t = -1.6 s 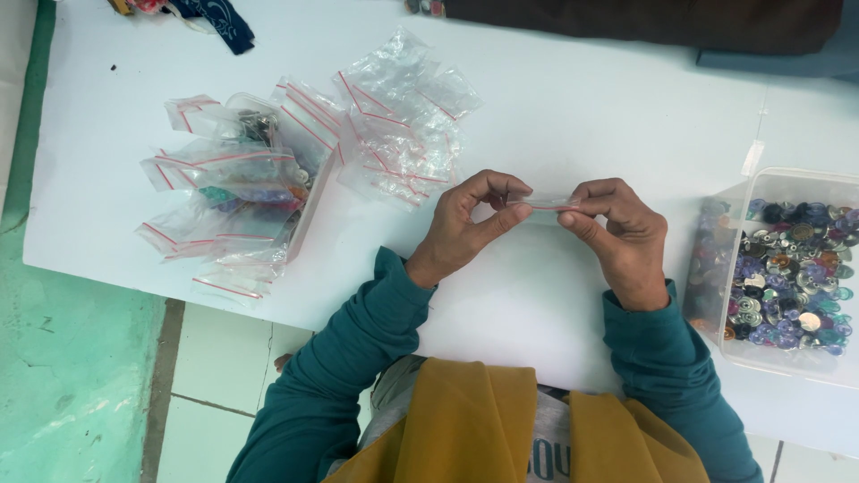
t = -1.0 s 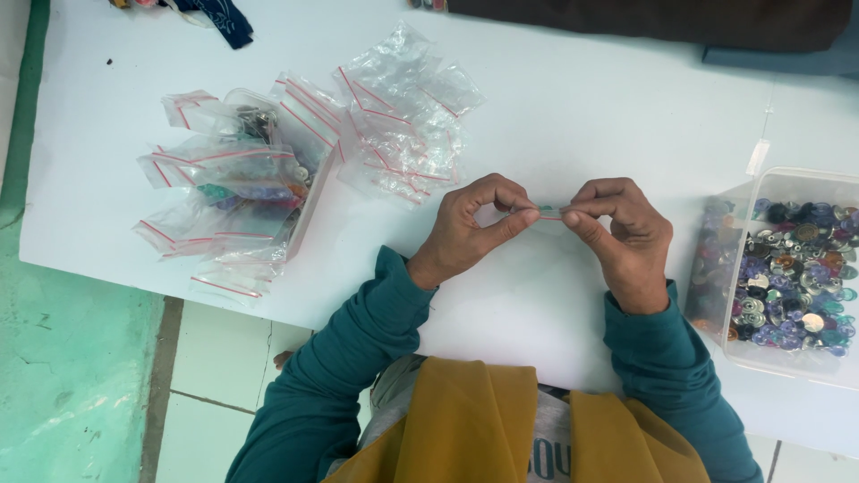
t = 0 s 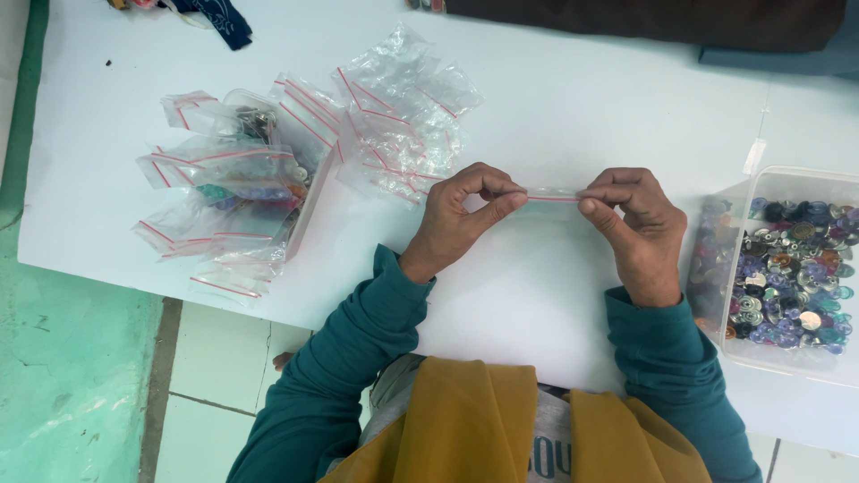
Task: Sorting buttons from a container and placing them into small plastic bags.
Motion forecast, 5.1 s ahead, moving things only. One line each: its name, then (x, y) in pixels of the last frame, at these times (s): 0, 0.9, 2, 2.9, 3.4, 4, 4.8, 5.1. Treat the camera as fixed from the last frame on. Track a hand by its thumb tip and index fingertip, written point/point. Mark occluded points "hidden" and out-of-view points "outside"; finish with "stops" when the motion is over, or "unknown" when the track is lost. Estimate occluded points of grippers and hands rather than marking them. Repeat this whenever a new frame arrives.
small zip bag of teal buttons: (552, 204) (548, 207) (542, 209) (505, 201) (407, 187) (257, 211) (247, 203) (247, 203)
left hand: (522, 200)/(520, 192) (518, 201)/(516, 200) (526, 211)/(515, 211) (468, 229)/(463, 219) (214, 263)/(217, 253) (232, 264)/(228, 255) (463, 280)/(465, 272) (744, 315)/(755, 304)
right hand: (583, 200)/(584, 192) (582, 204)/(580, 199) (505, 229)/(512, 223) (473, 236)/(475, 228) (362, 233)/(368, 240) (187, 246)/(182, 221) (512, 280)/(500, 248) (826, 349)/(834, 301)

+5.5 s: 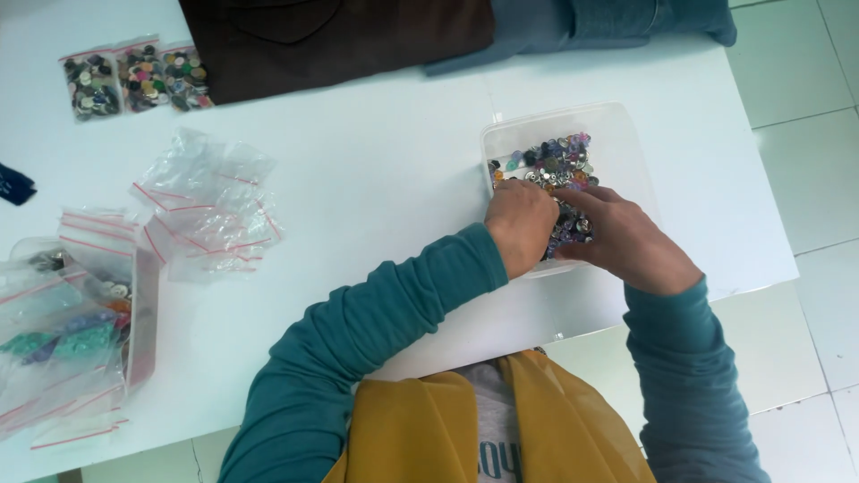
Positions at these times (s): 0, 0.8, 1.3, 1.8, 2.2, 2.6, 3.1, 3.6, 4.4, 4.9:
pink button: hidden hidden hidden hidden (483, 204) (358, 219) stops
left hand: (529, 201)/(520, 217) (549, 177)/(540, 180) (543, 194)/(538, 205) (538, 199)/(535, 206) (482, 213)/(481, 200) (353, 227)/(351, 218) (346, 226)/(345, 208) (500, 215)/(509, 212) (519, 199)/(523, 202) (511, 220)/(509, 207)
right hand: (555, 255)/(556, 196) (593, 180)/(562, 164) (569, 217)/(563, 199) (574, 221)/(564, 206) (509, 212)/(498, 199) (385, 222)/(370, 215) (378, 221)/(363, 207) (558, 212)/(548, 200) (565, 228)/(558, 212) (535, 226)/(538, 208)

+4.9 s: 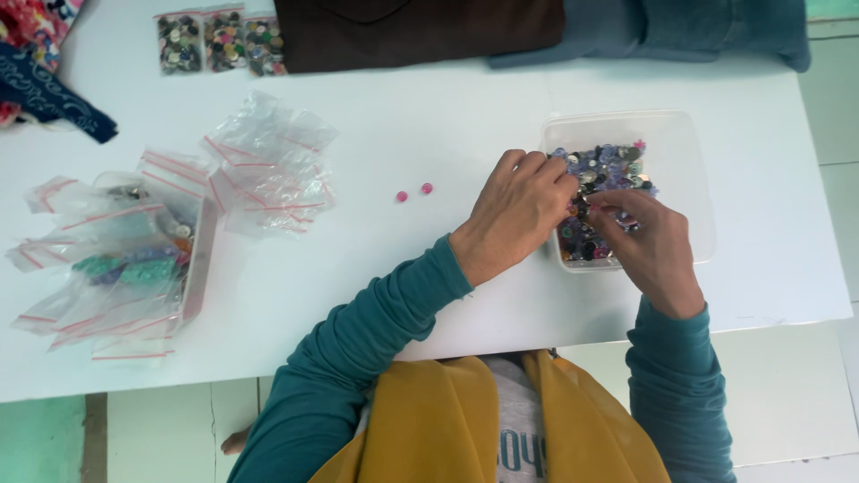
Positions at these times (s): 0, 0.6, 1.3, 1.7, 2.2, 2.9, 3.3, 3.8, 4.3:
pink button: hidden hidden hidden hidden hidden hidden (436, 213) (406, 245) hidden
pink button: hidden hidden hidden hidden hidden hidden (507, 209) (434, 238) hidden
left hand: (563, 209)/(564, 195) (406, 230)/(393, 223) (412, 232)/(400, 212) (514, 189)/(519, 179) (563, 160)/(559, 174) (570, 157)/(573, 160) (436, 216)/(430, 208) (402, 248)/(395, 242) (431, 236)/(422, 222)
right hand: (587, 218)/(591, 201) (431, 223)/(425, 211) (431, 219)/(428, 203) (560, 193)/(552, 180) (585, 187)/(584, 181) (588, 180)/(588, 178) (506, 214)/(503, 198) (433, 240)/(432, 232) (447, 245)/(440, 229)

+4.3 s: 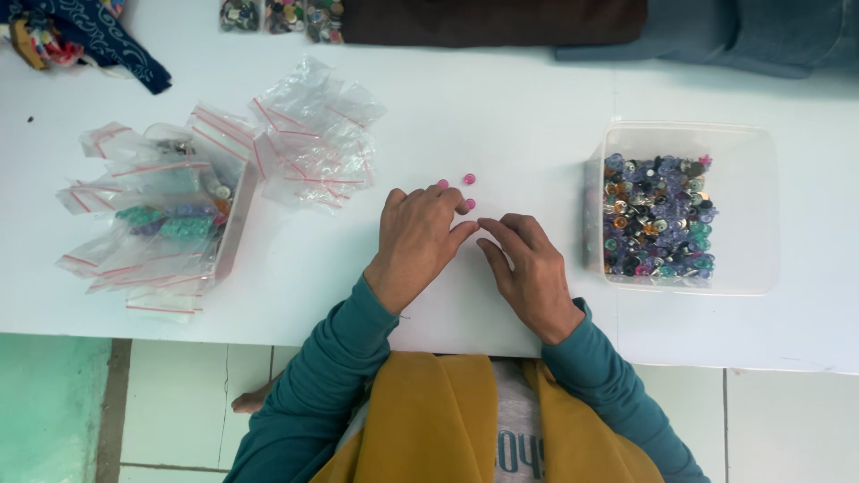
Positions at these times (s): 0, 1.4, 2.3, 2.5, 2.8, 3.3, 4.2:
pink button: hidden hidden hidden (563, 246) (449, 257) (453, 257) hidden
pink button: hidden hidden hidden (619, 237) (495, 267) (476, 253) hidden
left hand: (471, 227)/(463, 211) (614, 188)/(611, 198) (626, 212)/(618, 208) (567, 250)/(558, 245) (447, 263)/(440, 254) (453, 263)/(441, 252) (601, 195)/(609, 206)
right hand: (486, 238)/(482, 221) (696, 168)/(690, 174) (660, 223)/(666, 208) (623, 248)/(631, 231) (496, 274)/(501, 263) (478, 260)/(481, 248) (635, 241)/(622, 228)

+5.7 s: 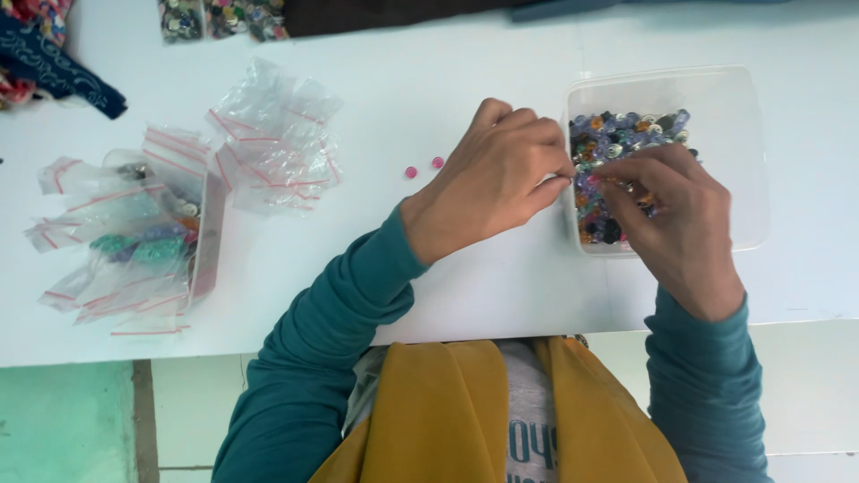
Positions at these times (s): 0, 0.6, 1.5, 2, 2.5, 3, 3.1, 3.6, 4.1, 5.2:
small clear zip bag with red seal: hidden hidden hidden hidden hidden (294, 170) (336, 165) (380, 121) (396, 117) (411, 127)
pink button: (593, 180) (456, 263) (460, 253) stops
left hand: (563, 182)/(565, 179) (403, 278)/(404, 271) (288, 198)/(287, 184) (304, 191)/(298, 176) (313, 193)/(304, 177) (308, 192)/(274, 153) (342, 168)/(338, 150) (388, 122)/(376, 135) (407, 119)/(392, 142) (442, 149)/(400, 87)
right hand: (606, 185)/(599, 171) (449, 268)/(441, 261) (325, 167)/(316, 159) (261, 128)/(259, 115) (263, 136)/(268, 130) (318, 162)/(321, 161) (355, 157)/(356, 158) (407, 124)/(400, 118) (410, 134)/(403, 121) (411, 120)/(423, 121)

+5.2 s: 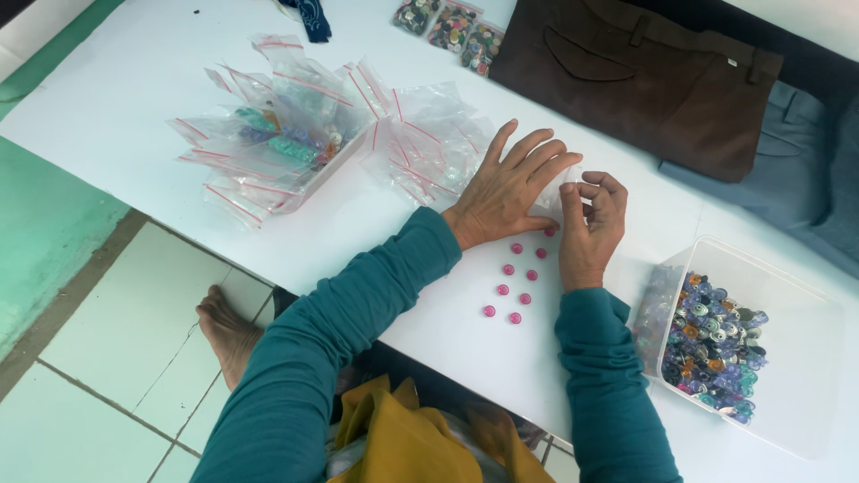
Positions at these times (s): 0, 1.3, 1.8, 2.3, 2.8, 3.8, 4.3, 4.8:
small clear zip bag with red seal: (557, 190) (548, 197) (538, 177) (539, 177) (547, 187) (544, 208) (538, 177) (533, 174)
left hand: (563, 222)/(577, 156) (556, 216)/(566, 163) (559, 192)/(552, 149) (556, 192)/(547, 148) (566, 214)/(565, 160) (565, 227)/(570, 177) (555, 192)/(551, 148) (549, 197)/(547, 142)
right hand: (567, 184)/(566, 192) (587, 192)/(552, 173) (601, 182)/(579, 184) (517, 231)/(518, 219) (561, 206)/(564, 206) (571, 191)/(581, 176) (544, 230)/(551, 229) (512, 235)/(512, 225)

